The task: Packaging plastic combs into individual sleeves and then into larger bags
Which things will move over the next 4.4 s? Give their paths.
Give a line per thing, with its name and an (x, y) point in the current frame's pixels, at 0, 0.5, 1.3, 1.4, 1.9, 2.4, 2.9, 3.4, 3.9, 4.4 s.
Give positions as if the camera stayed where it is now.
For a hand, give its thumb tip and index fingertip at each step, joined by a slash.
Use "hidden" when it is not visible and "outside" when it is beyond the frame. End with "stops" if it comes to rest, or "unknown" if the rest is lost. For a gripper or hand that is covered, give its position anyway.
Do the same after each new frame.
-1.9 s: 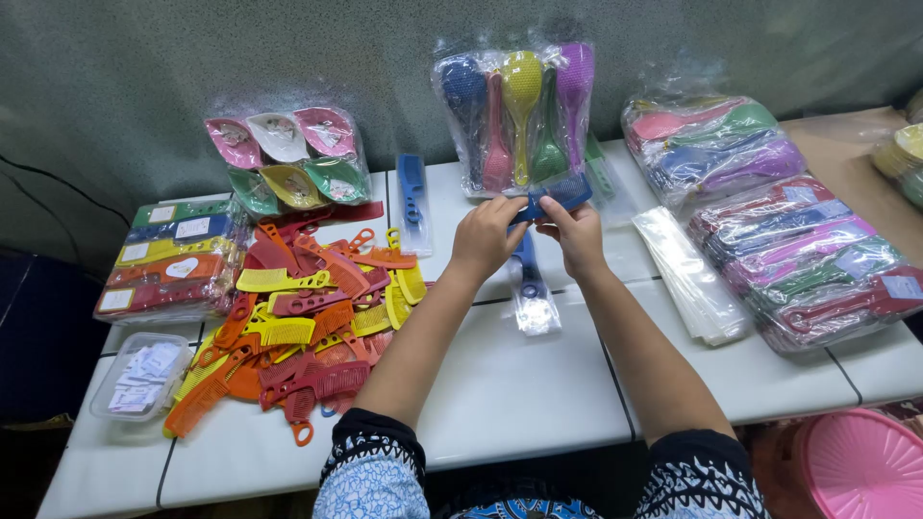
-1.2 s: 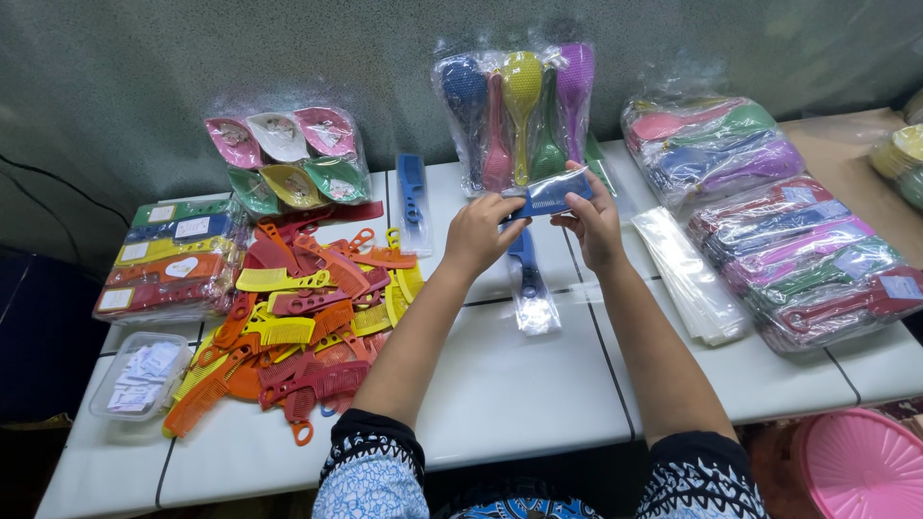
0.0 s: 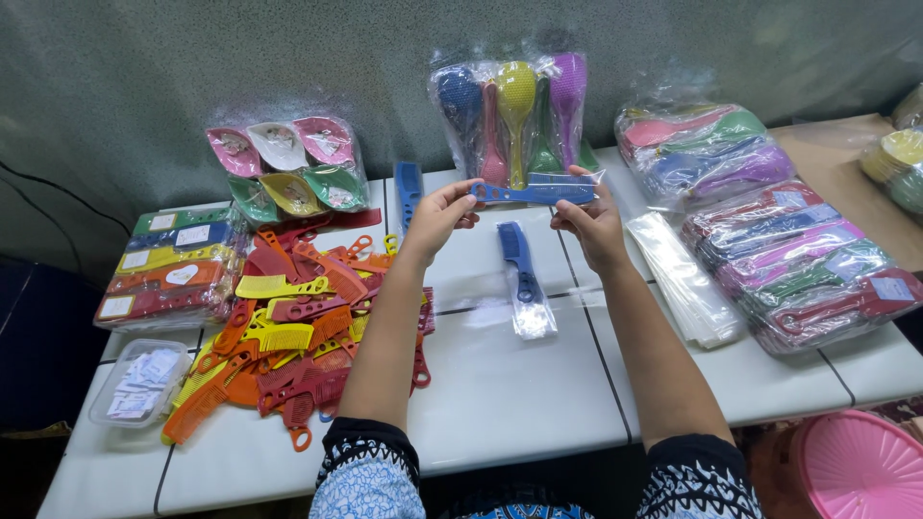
blue plastic comb: (535, 193) (546, 197) (547, 200) (549, 201) (556, 203) stops
clear plastic sleeve: (584, 185) (584, 187) (572, 194) (571, 194) (564, 197) stops
left hand: (473, 198)/(479, 182) (492, 212)/(495, 201) (500, 216)/(507, 210) (502, 218)/(508, 209) (506, 221)/(513, 209) (502, 221)/(501, 212) (501, 210)/(506, 202) (500, 205)/(501, 201) (504, 211)/(511, 208) (509, 211)/(514, 201)
right hand: (560, 202)/(572, 167) (549, 208)/(548, 205) (544, 212)/(539, 218) (542, 213)/(537, 221) (531, 217)/(527, 224) (536, 216)/(532, 220) (541, 215)/(537, 217) (540, 214)/(539, 216) (540, 215)/(538, 218) (538, 219)/(534, 222)

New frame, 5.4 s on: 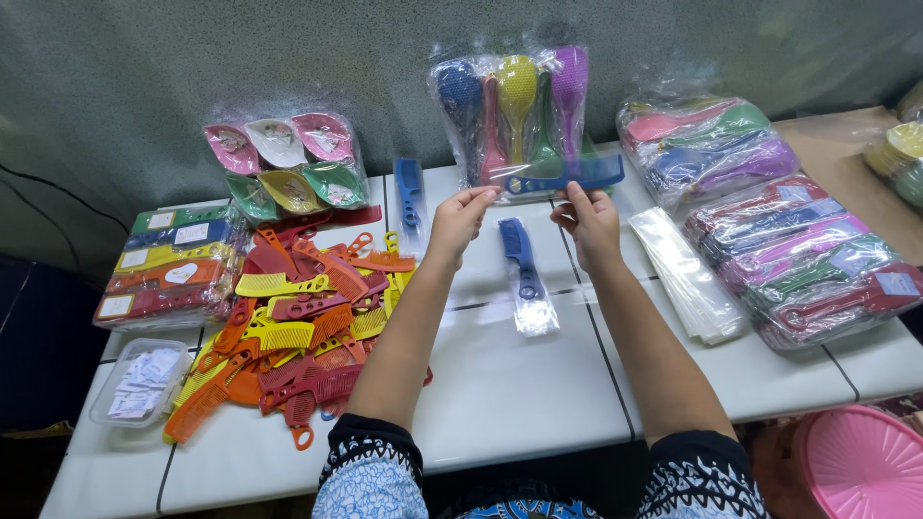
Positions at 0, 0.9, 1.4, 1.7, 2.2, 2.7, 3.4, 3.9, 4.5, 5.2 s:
blue plastic comb: (565, 179) (587, 174) (526, 247) stops
clear plastic sleeve: (560, 176) (571, 174) (527, 257) (526, 270) stops
left hand: (493, 193)/(497, 188) (502, 199)/(510, 188) (478, 190)/(470, 187) (494, 199)/(482, 202) (505, 206)/(488, 213) (500, 206)/(489, 214) (498, 206)/(491, 214) (499, 207)/(492, 216) (496, 204)/(491, 214) (483, 190)/(449, 175)
right hand: (573, 184)/(570, 191) (582, 180)/(578, 189) (532, 253)/(535, 266) (524, 259)/(530, 273) (528, 256)/(537, 246) (524, 241)/(530, 216) (519, 244)/(526, 218) (520, 240)/(528, 216) (522, 234)/(527, 218) (651, 204)/(657, 197)

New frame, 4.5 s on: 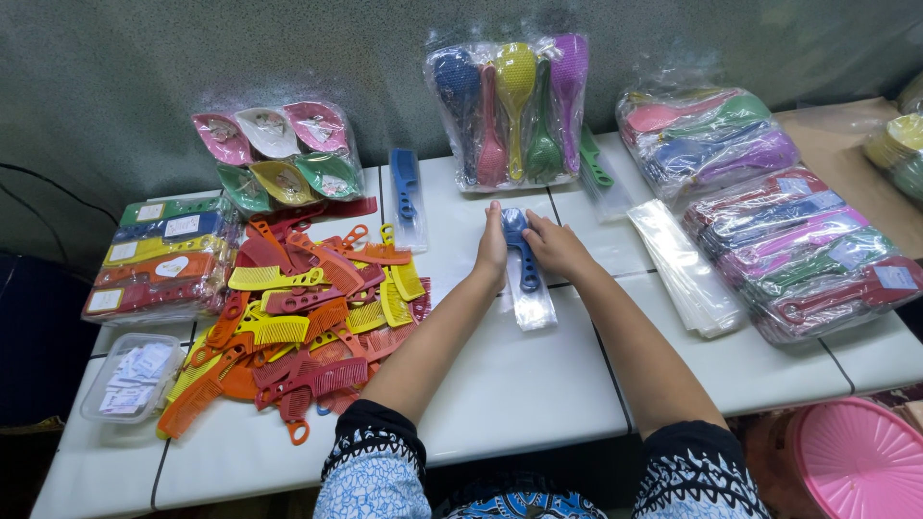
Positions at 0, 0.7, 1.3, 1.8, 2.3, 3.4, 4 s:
left hand: (495, 197)/(490, 207) (482, 182)/(447, 167) (422, 212)/(399, 182) (429, 212)/(405, 180) (421, 214)/(407, 186) (406, 186)/(388, 164) (391, 161)/(376, 145)
right hand: (521, 228)/(526, 211) (652, 197)/(657, 190) (645, 198)/(651, 192) (645, 199)/(652, 193) (651, 232)/(670, 215) (617, 199)/(625, 187) (426, 157)/(426, 142)

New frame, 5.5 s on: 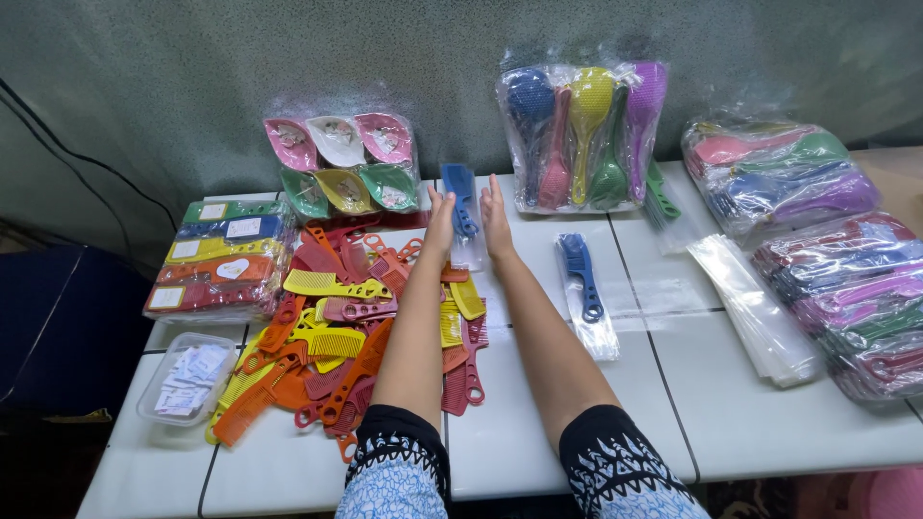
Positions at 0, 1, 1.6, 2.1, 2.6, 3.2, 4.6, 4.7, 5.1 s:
left hand: (451, 193)/(427, 186) (457, 221)/(433, 188) (455, 212)/(438, 185) (447, 216)/(430, 184) (455, 208)/(433, 184) (433, 187)/(448, 201) (356, 63)/(400, 46) (420, 100)/(428, 80) (423, 286)/(405, 257)
right hand: (488, 193)/(495, 170) (499, 190)/(500, 171) (500, 191)/(494, 170) (500, 191)/(490, 171) (502, 193)/(490, 174) (515, 192)/(498, 177) (415, 283)/(416, 290) (448, 287)/(445, 285) (661, 223)/(664, 222)

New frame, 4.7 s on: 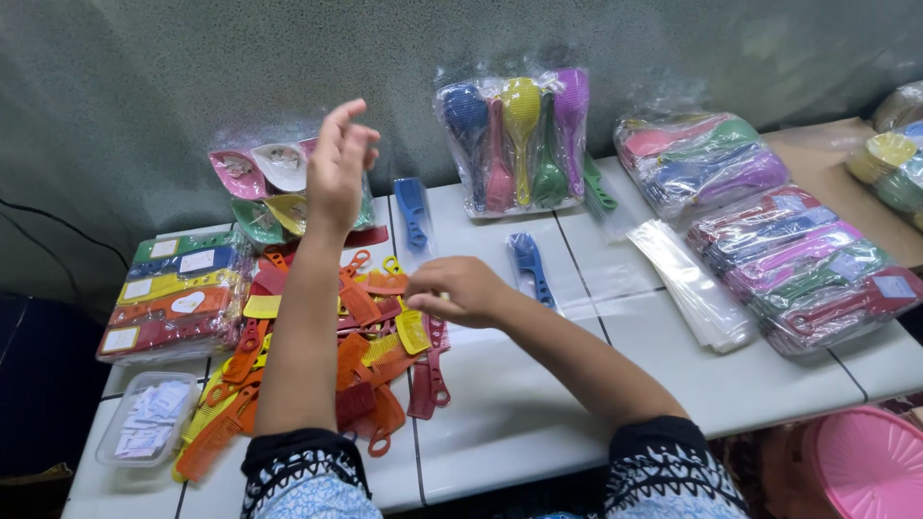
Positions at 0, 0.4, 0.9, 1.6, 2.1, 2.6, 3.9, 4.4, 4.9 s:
pile of red, orange and yellow combs: (346, 346) (331, 351) (308, 348) (308, 353) (313, 349) (304, 355) (304, 350) (294, 357) (293, 358)
clear plastic sleeve: hidden hidden hidden (649, 253) (617, 216) (585, 214) (579, 214) (576, 208) (578, 206)
left hand: (357, 126)/(363, 108) (387, 301)/(368, 275) (393, 281)/(371, 268) (369, 267)/(367, 264) (310, 275)/(289, 290) (363, 364)/(323, 287) (338, 320)/(326, 277) (301, 297)/(292, 326) (297, 322)/(291, 339)
right hand: (404, 297)/(404, 297) (603, 218)/(607, 217) (627, 260)/(635, 242) (637, 246)/(640, 243) (624, 200)/(622, 208) (584, 216)/(580, 227) stops

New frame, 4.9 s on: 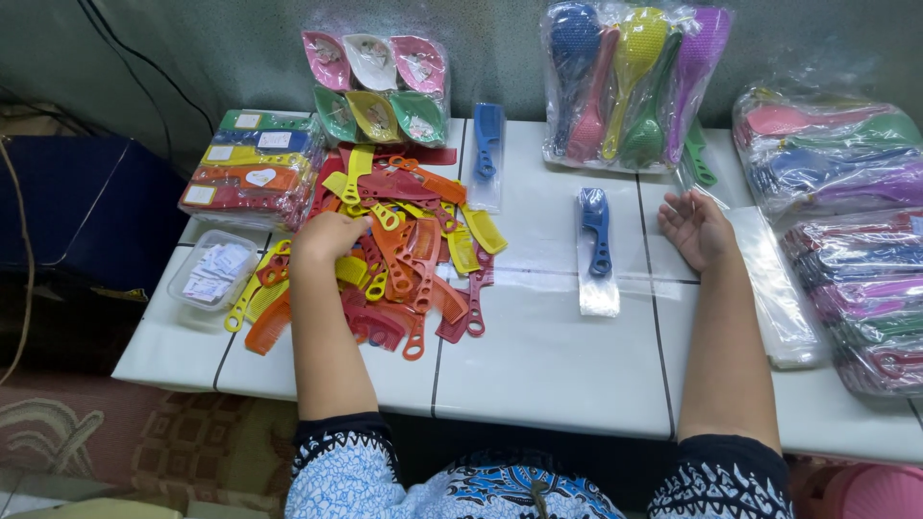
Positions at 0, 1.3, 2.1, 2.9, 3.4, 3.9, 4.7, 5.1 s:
clear plastic sleeve: (684, 177) (683, 174) (684, 177) (685, 178) (684, 157) (626, 135) (600, 180) (602, 179)
blue plastic comb: hidden hidden hidden (342, 206) (383, 117) (465, 63) (541, 104) (554, 109)
left hand: (370, 224)/(360, 239) (348, 228)/(361, 223) (355, 215)/(355, 212) (318, 197)/(312, 197) (387, 147)/(380, 149) (515, 60)/(521, 74) (577, 132)/(572, 122) (584, 130)/(578, 132)
right hand: (693, 190)/(684, 197) (694, 189)/(686, 196) (695, 189)/(686, 196) (697, 189)/(687, 195) (687, 162)/(677, 170) (637, 98)/(628, 106) (599, 145)/(597, 150) (599, 144)/(596, 150)

